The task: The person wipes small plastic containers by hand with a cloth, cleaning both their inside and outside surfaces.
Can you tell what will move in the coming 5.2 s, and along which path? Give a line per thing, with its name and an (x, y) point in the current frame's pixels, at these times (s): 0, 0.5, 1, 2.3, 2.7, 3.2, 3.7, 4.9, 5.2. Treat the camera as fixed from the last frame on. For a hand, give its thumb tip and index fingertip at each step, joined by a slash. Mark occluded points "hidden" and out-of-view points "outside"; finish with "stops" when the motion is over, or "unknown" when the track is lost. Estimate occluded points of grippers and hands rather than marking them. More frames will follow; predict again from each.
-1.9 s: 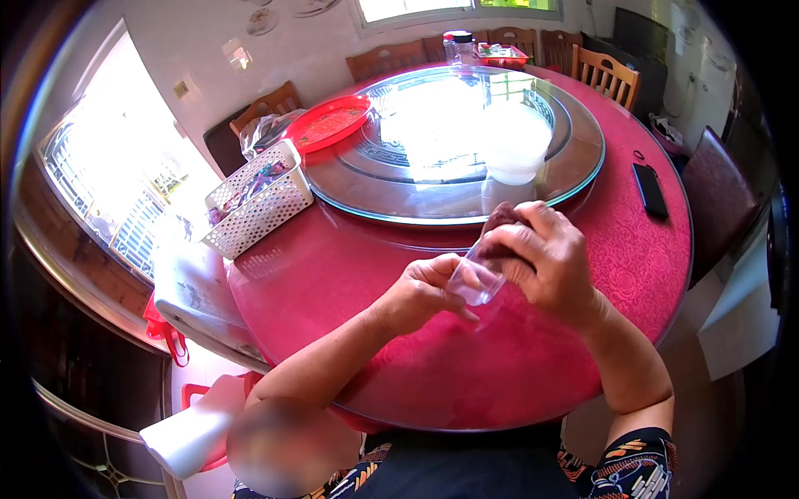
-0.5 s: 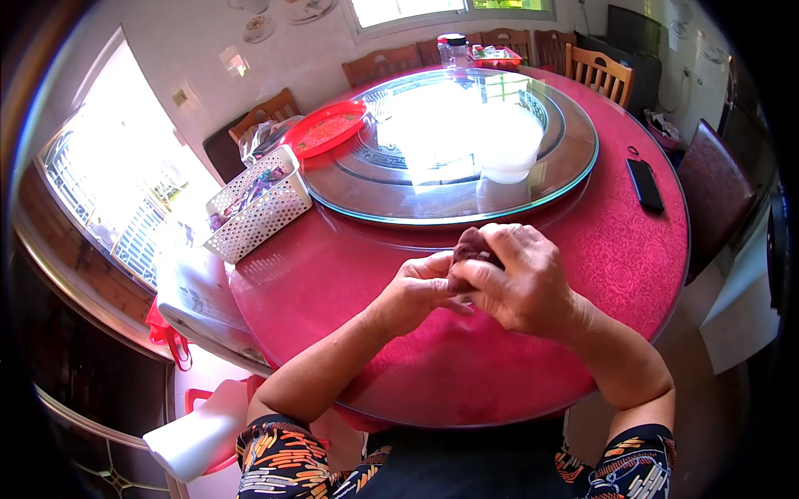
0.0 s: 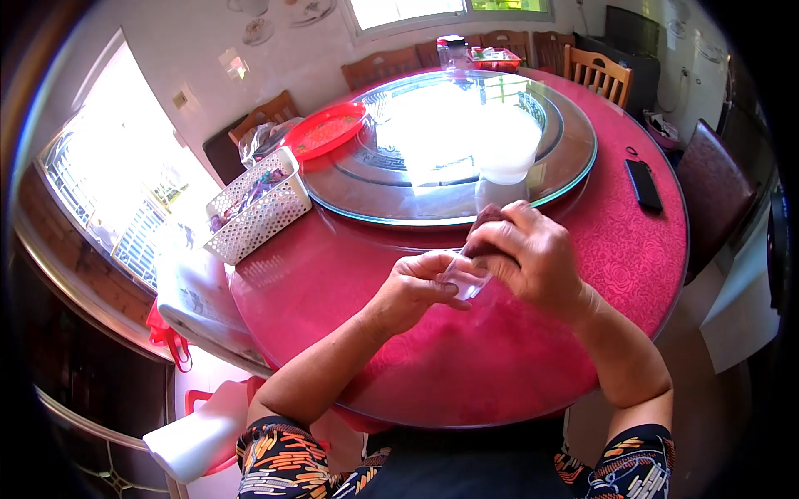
small clear plastic container: (467, 274) (473, 266) hidden (471, 268) (473, 266) (470, 264) (452, 256) (480, 273) (474, 268)
dark brown cloth: (486, 232) (503, 234) (467, 263) (488, 230) (502, 233) (490, 232) (479, 236) (491, 225) (488, 226)
left hand: (456, 288)/(474, 261) (451, 280)/(472, 258) (454, 288)/(476, 258) (451, 271)/(470, 259) (449, 271)/(467, 262) (441, 258)/(464, 258) (416, 236)/(433, 245) (449, 259)/(471, 266) (445, 256)/(467, 264)
right hand: (476, 255)/(481, 241) (491, 233)/(494, 217) (460, 291)/(462, 270) (476, 247)/(481, 232) (491, 231)/(492, 218) (480, 245)/(482, 222) (477, 255)/(473, 230) (483, 237)/(485, 219) (470, 255)/(477, 235)

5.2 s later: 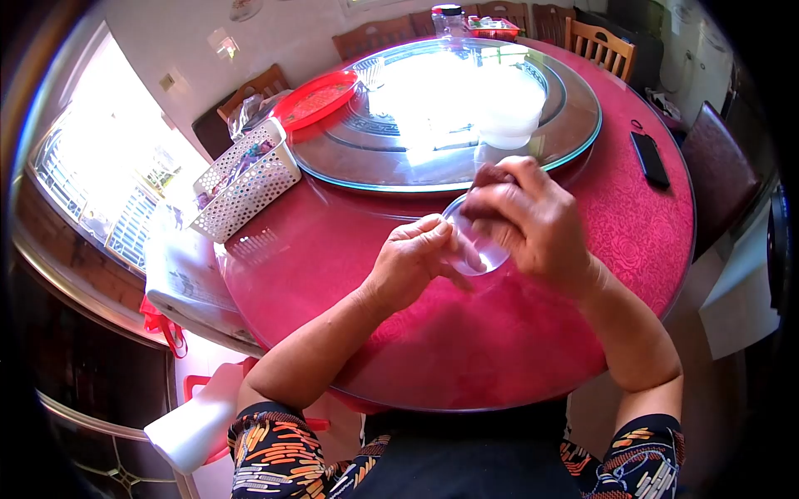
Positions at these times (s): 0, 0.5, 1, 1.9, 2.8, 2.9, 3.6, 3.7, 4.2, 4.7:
small clear plastic container: (476, 237) (465, 232) (441, 217) (470, 253) (468, 259) (473, 252) (462, 251) (461, 251) (464, 233) (451, 211)
dark brown cloth: (492, 190) (499, 201) (504, 210) (508, 233) (510, 243) (518, 233) (490, 242) (493, 222) (489, 195) (507, 193)
left hand: (444, 224)/(468, 233) (424, 209)/(441, 244) (386, 189)/(429, 208) (441, 234)/(445, 249) (446, 245)/(451, 253) (436, 236)/(443, 247) (460, 261)/(467, 258) (449, 240)/(459, 249) (454, 232)/(469, 234) (406, 200)/(439, 203)
right hand: (473, 222)/(480, 200) (490, 191)/(484, 190) (514, 186)/(494, 180) (512, 262)/(501, 237) (520, 274)/(500, 248) (533, 262)/(512, 230) (493, 279)/(483, 256) (485, 253)/(480, 223) (478, 221)/(480, 184) (495, 195)/(497, 170)

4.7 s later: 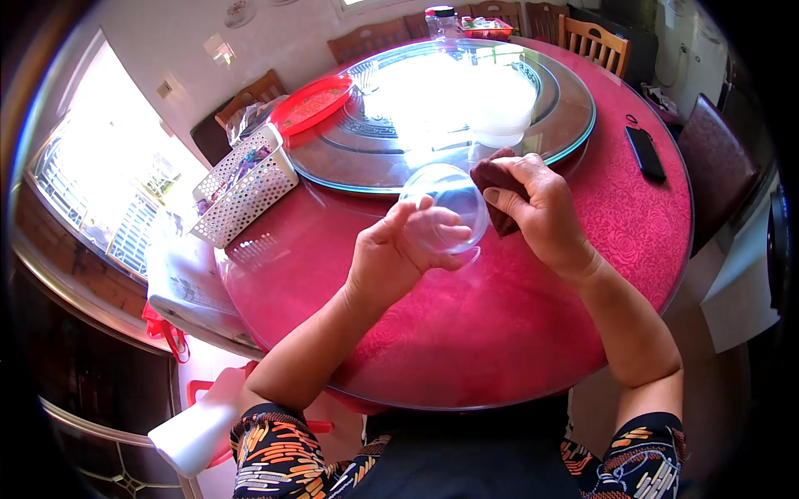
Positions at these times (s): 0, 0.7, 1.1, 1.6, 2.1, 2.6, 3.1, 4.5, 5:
small clear plastic container: (443, 210) (454, 224) (447, 208) (460, 234) (459, 228) (420, 194) (425, 193) (437, 204) (465, 203)
dark brown cloth: (498, 191) (470, 202) (439, 239) (476, 196) (502, 205) (482, 230) (477, 206) (499, 202) (507, 233)
left hand: (398, 200)/(430, 202) (417, 212)/(448, 223) (424, 227)/(461, 211) (437, 230)/(457, 224) (428, 228)/(455, 232) (373, 190)/(404, 180) (389, 196)/(420, 202) (397, 208)/(423, 218) (468, 262)/(483, 225)
right hand: (487, 192)/(488, 168) (470, 213)/(464, 180) (448, 260)/(427, 233) (465, 223)/(471, 197) (488, 187)/(483, 191) (466, 210)/(459, 217) (462, 221)/(464, 199) (493, 173)/(478, 178) (497, 182)/(471, 196)

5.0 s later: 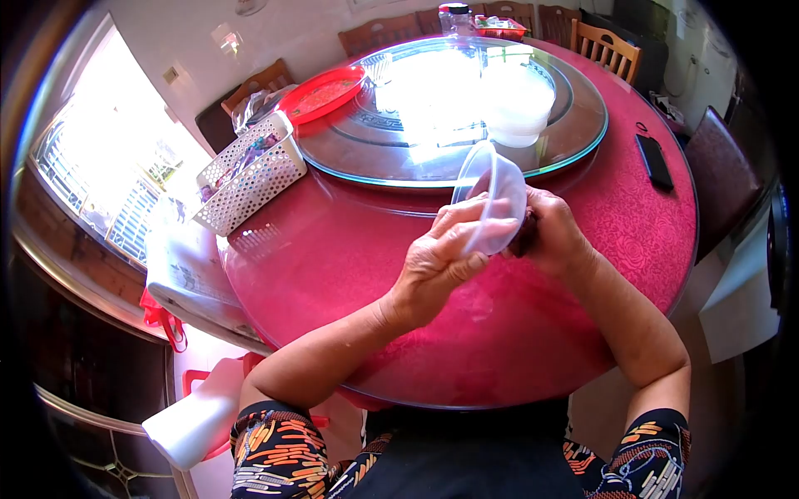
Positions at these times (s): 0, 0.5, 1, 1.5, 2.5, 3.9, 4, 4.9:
small clear plastic container: (488, 200) (451, 186) (462, 190) (456, 200) (474, 231) (408, 214) (399, 213) (387, 223)
dark brown cloth: (523, 232) (503, 247) (481, 239) (498, 228) (522, 208) (512, 215) (504, 222) (516, 244)
left hand: (489, 260)/(505, 223) (494, 257)/(475, 192) (495, 271)/(477, 215) (484, 241)/(461, 248) (476, 261)/(470, 254) (426, 233)/(390, 240) (424, 245)/(390, 243) (493, 277)/(499, 233)
right hand: (516, 181)/(489, 194) (497, 209)/(469, 234) (478, 235)/(475, 225) (490, 216)/(488, 212) (521, 187)/(513, 190) (508, 211)/(507, 196) (498, 224)/(495, 195) (533, 219)/(530, 201)

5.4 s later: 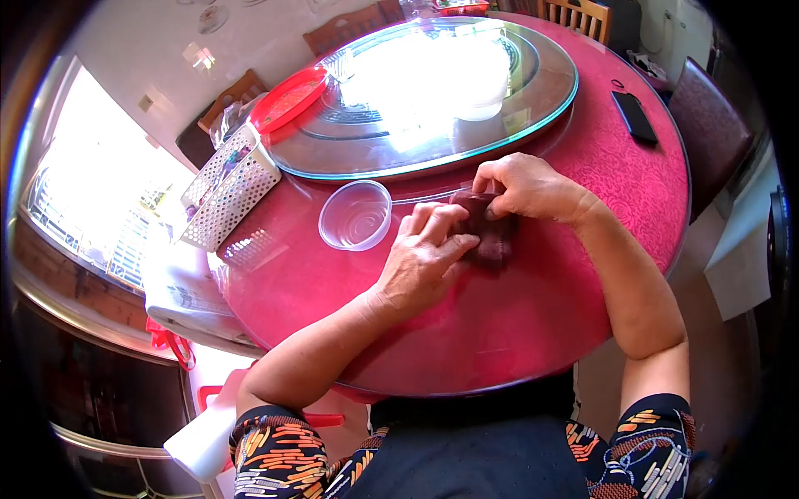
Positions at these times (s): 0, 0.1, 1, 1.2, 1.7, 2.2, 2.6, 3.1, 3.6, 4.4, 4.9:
dark brown cloth: (484, 227) (485, 228) (461, 239) (456, 236) (445, 234) (441, 223) (443, 222) (437, 219) (437, 223) (439, 226) (440, 230)
left hand: (458, 265)/(475, 237) (461, 267)/(477, 237) (450, 246)/(448, 224) (449, 247)/(447, 227) (436, 236)/(431, 226) (445, 240)/(432, 217) (438, 244)/(438, 222) (433, 234)/(426, 221) (433, 241)/(425, 225) (425, 246)/(417, 225) (418, 231)/(410, 218)
right hand: (492, 213)/(481, 195) (488, 211)/(482, 190) (459, 233)/(462, 218) (454, 230)/(456, 214) (465, 257)/(461, 228) (437, 253)/(452, 220) (431, 260)/(449, 215) (426, 262)/(441, 223) (431, 268)/(440, 226) (429, 272)/(435, 228) (429, 260)/(428, 225)

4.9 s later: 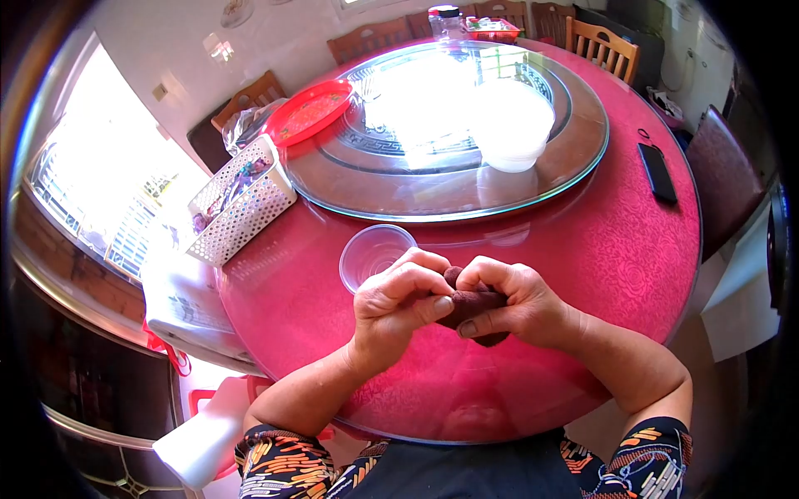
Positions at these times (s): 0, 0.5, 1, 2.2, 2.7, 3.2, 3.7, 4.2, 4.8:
small clear plastic container: (377, 259) (377, 259) (386, 254) (477, 286) (455, 292) (465, 292) (460, 307) (459, 303) (466, 284)
dark brown cloth: (474, 307) (468, 301) (478, 287) (482, 281) (477, 272) (481, 294) (454, 308) (460, 302) (486, 294)
left hand: (453, 306)/(447, 294) (363, 223)/(336, 205) (359, 237)/(348, 244) (467, 292)/(460, 234) (431, 265)/(465, 239) (422, 256)/(472, 256) (436, 256)/(471, 246) (422, 251)/(456, 230) (474, 345)/(459, 219)
right hand: (460, 335)/(463, 300) (459, 325)/(452, 301) (465, 303)/(456, 286) (468, 295)/(468, 274) (469, 293)/(462, 271) (471, 299)/(462, 273) (469, 337)/(457, 327) (458, 317)/(457, 292) (475, 302)/(466, 274)

